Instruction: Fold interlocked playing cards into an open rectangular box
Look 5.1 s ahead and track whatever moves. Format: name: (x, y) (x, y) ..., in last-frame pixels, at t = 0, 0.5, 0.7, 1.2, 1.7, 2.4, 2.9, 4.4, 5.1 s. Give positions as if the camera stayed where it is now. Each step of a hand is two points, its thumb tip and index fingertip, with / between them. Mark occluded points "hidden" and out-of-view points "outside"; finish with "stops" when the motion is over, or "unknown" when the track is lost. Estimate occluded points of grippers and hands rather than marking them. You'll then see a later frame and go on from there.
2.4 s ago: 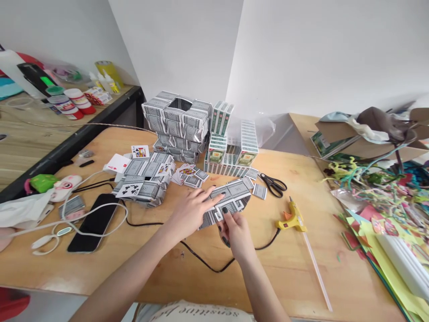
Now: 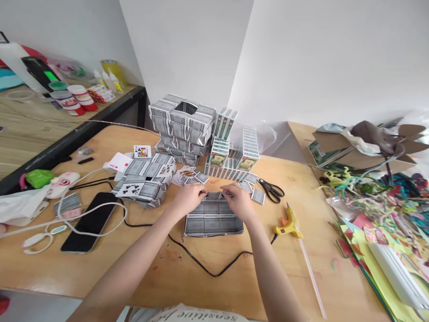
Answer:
folded playing card piece: (214, 194) (212, 195) (213, 196) (213, 195) (213, 196) (213, 197) (213, 197) (230, 188) (232, 196)
left hand: (206, 194)/(208, 194) (206, 194)/(208, 195) (206, 194)/(208, 196) (205, 194)/(206, 194) (205, 194)/(205, 196) (206, 194)/(206, 197) (208, 195)/(210, 196) (219, 197)/(222, 185) (216, 197)/(219, 197)
right hand: (226, 195)/(220, 190) (223, 194)/(218, 195) (223, 194)/(218, 195) (224, 196)/(221, 195) (224, 196)/(222, 197) (222, 196)/(219, 197) (221, 196)/(218, 197) (232, 189)/(230, 186) (236, 197)/(234, 196)

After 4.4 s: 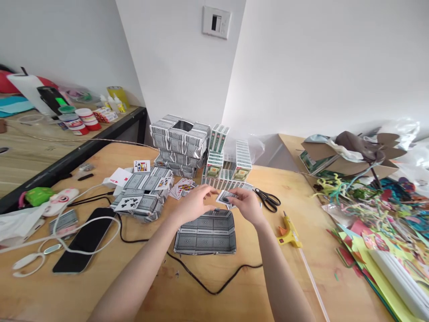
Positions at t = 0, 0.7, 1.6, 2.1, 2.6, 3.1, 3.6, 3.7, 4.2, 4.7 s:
folded playing card piece: (226, 198) (228, 206) (225, 195) (221, 193) (217, 192) (223, 190) (218, 193) (218, 196) (227, 199) (226, 200)
left hand: (215, 208)/(218, 196) (213, 208)/(216, 208) (215, 192)/(222, 192) (220, 196)/(221, 191) (211, 190)/(218, 183) (215, 198)/(225, 188) (215, 195)/(219, 187) (215, 196)/(221, 193) (216, 196)/(221, 200) (216, 197)/(220, 203)
right hand: (228, 199)/(225, 196) (232, 207)/(231, 206) (238, 193)/(231, 193) (225, 190)/(222, 183) (224, 192)/(218, 184) (228, 189)/(220, 186) (226, 196)/(226, 193) (229, 196)/(229, 194) (233, 201)/(224, 195) (237, 204)/(225, 195)

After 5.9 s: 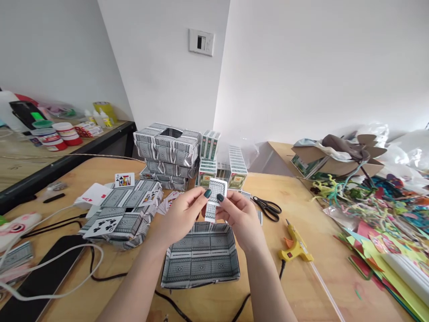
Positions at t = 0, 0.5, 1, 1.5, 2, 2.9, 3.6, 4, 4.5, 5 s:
folded playing card piece: (215, 199) (216, 201) (214, 201) (212, 204) (226, 213) (222, 219) (223, 217) (219, 219) (215, 219) (215, 219)
left hand: (208, 196)/(207, 208) (210, 199)/(203, 212) (201, 193)/(206, 186) (203, 202)/(208, 203) (212, 222)/(214, 223) (209, 225)/(209, 230) (208, 221)/(210, 226) (207, 220)/(213, 220) (207, 220)/(212, 222) (209, 220)/(212, 217)
right hand: (222, 197)/(219, 200) (220, 199)/(221, 208) (218, 198)/(211, 191) (224, 203)/(221, 197) (236, 210)/(229, 210) (228, 220)/(224, 217) (228, 220)/(224, 218) (224, 218)/(223, 220) (220, 219)/(224, 222) (219, 218)/(221, 220)

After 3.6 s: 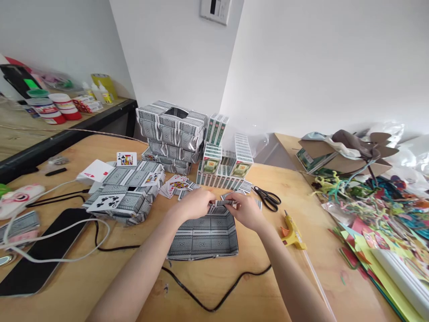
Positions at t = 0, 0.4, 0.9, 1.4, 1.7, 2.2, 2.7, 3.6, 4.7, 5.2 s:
folded playing card piece: (224, 203) (220, 204) (216, 205) (216, 204) (216, 205) (214, 204) (214, 204) (216, 203) (223, 201) (225, 201)
left hand: (209, 205)/(211, 210) (208, 205)/(214, 206) (208, 205)/(213, 207) (210, 205)/(213, 202) (209, 205)/(213, 202) (210, 206)/(212, 201) (209, 205)/(212, 202) (210, 206)/(209, 209) (213, 205)/(216, 206) (216, 206)/(219, 204)
right hand: (228, 206)/(225, 204) (225, 204)/(224, 206) (221, 205)/(224, 208) (220, 204)/(221, 206) (219, 204)/(220, 207) (222, 206)/(219, 204) (221, 205)/(217, 202) (222, 199)/(216, 204) (230, 202)/(226, 203) (230, 201)/(225, 201)

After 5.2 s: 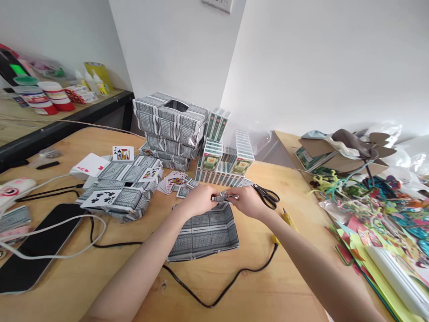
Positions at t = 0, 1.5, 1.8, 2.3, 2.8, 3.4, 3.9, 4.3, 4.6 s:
folded playing card piece: (224, 198) (214, 204) stops
left hand: (216, 203)/(218, 201) (207, 206)/(205, 210) (206, 205)/(204, 210) (209, 208)/(208, 208) (209, 205)/(208, 208) (208, 205)/(208, 209) (213, 208)/(208, 209) (210, 207)/(206, 210) (205, 202)/(202, 211)
right hand: (229, 198)/(224, 198) (224, 200)/(216, 202) (224, 201)/(216, 202) (221, 199)/(216, 202) (221, 201)/(219, 206) (222, 205)/(219, 208) (221, 202)/(216, 206) stops

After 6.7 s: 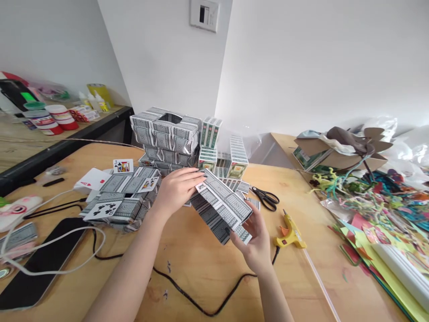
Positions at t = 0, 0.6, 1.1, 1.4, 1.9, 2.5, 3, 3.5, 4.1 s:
open playing-card box: (221, 207) (214, 232) (206, 228) (203, 231) (203, 234) (202, 234) (206, 233) (203, 238) (205, 237)
folded playing card square: (193, 191) (193, 191) (190, 193) (189, 193) (219, 198) (251, 212) (240, 211) (231, 214) (229, 214)
left hand: (196, 184)/(208, 181) (187, 200)/(190, 189) (191, 196)/(189, 192) (190, 199)/(188, 188) (213, 202)/(222, 190) (205, 207)/(214, 209) (197, 199)/(203, 192) (202, 194)/(207, 193) (200, 193)/(206, 196)
right hand: (232, 233)/(245, 204) (242, 218)/(236, 210) (235, 216)/(228, 219) (235, 217)/(228, 216) (243, 220)/(243, 213) (253, 216)/(252, 218) (243, 216)/(241, 218) (236, 221)/(230, 219) (233, 220)/(229, 216)

